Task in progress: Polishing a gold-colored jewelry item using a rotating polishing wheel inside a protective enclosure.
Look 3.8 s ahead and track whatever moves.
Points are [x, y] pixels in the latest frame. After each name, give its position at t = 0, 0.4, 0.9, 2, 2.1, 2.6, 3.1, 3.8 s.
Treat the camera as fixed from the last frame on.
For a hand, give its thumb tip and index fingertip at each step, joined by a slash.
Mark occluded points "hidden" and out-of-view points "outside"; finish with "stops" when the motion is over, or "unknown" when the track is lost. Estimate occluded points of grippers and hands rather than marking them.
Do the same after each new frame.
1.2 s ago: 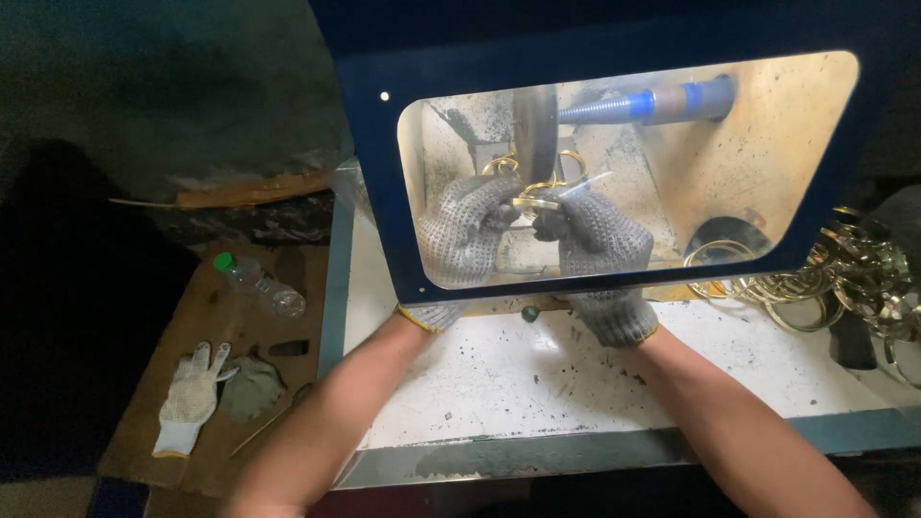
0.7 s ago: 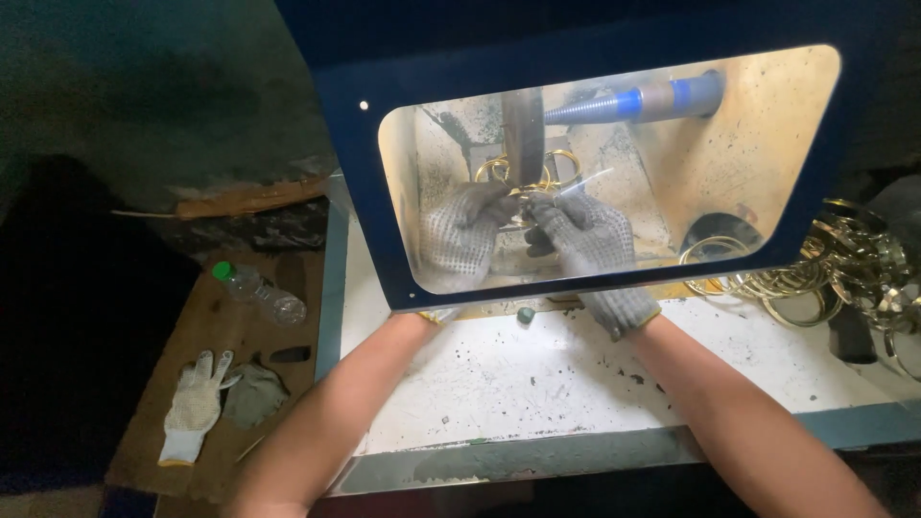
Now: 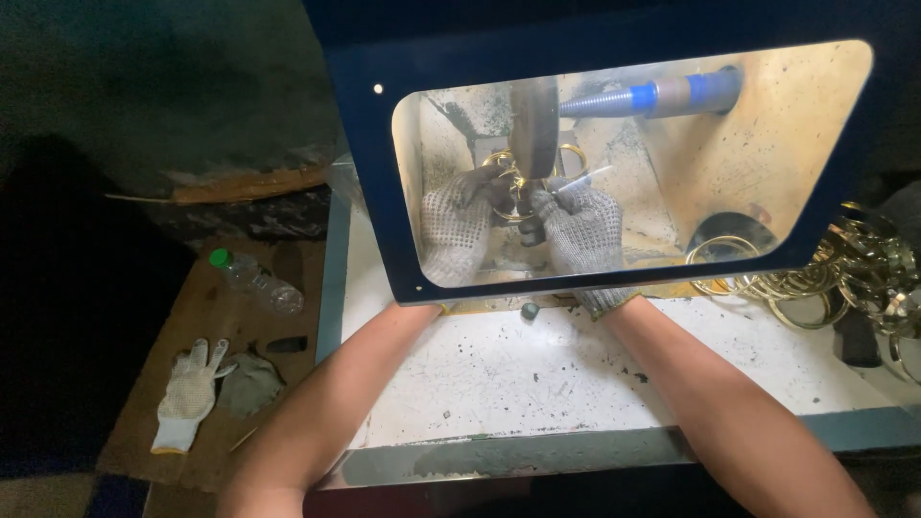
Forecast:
gold-colored bangle: [509, 196] [506, 196] [508, 197] [530, 200] [530, 201] [513, 199] [506, 196] [525, 202]
left hand: [494, 182]/[498, 176] [489, 180]/[491, 161] [482, 172]/[484, 157] [481, 194]/[501, 172] [502, 179]/[509, 167] [488, 180]/[500, 170] stops
right hand: [525, 185]/[532, 195] [525, 189]/[535, 185] [527, 206]/[524, 203] [540, 195]/[533, 188] [528, 196]/[526, 191] [526, 191]/[537, 182] [518, 193]/[516, 184] [557, 218]/[540, 218]

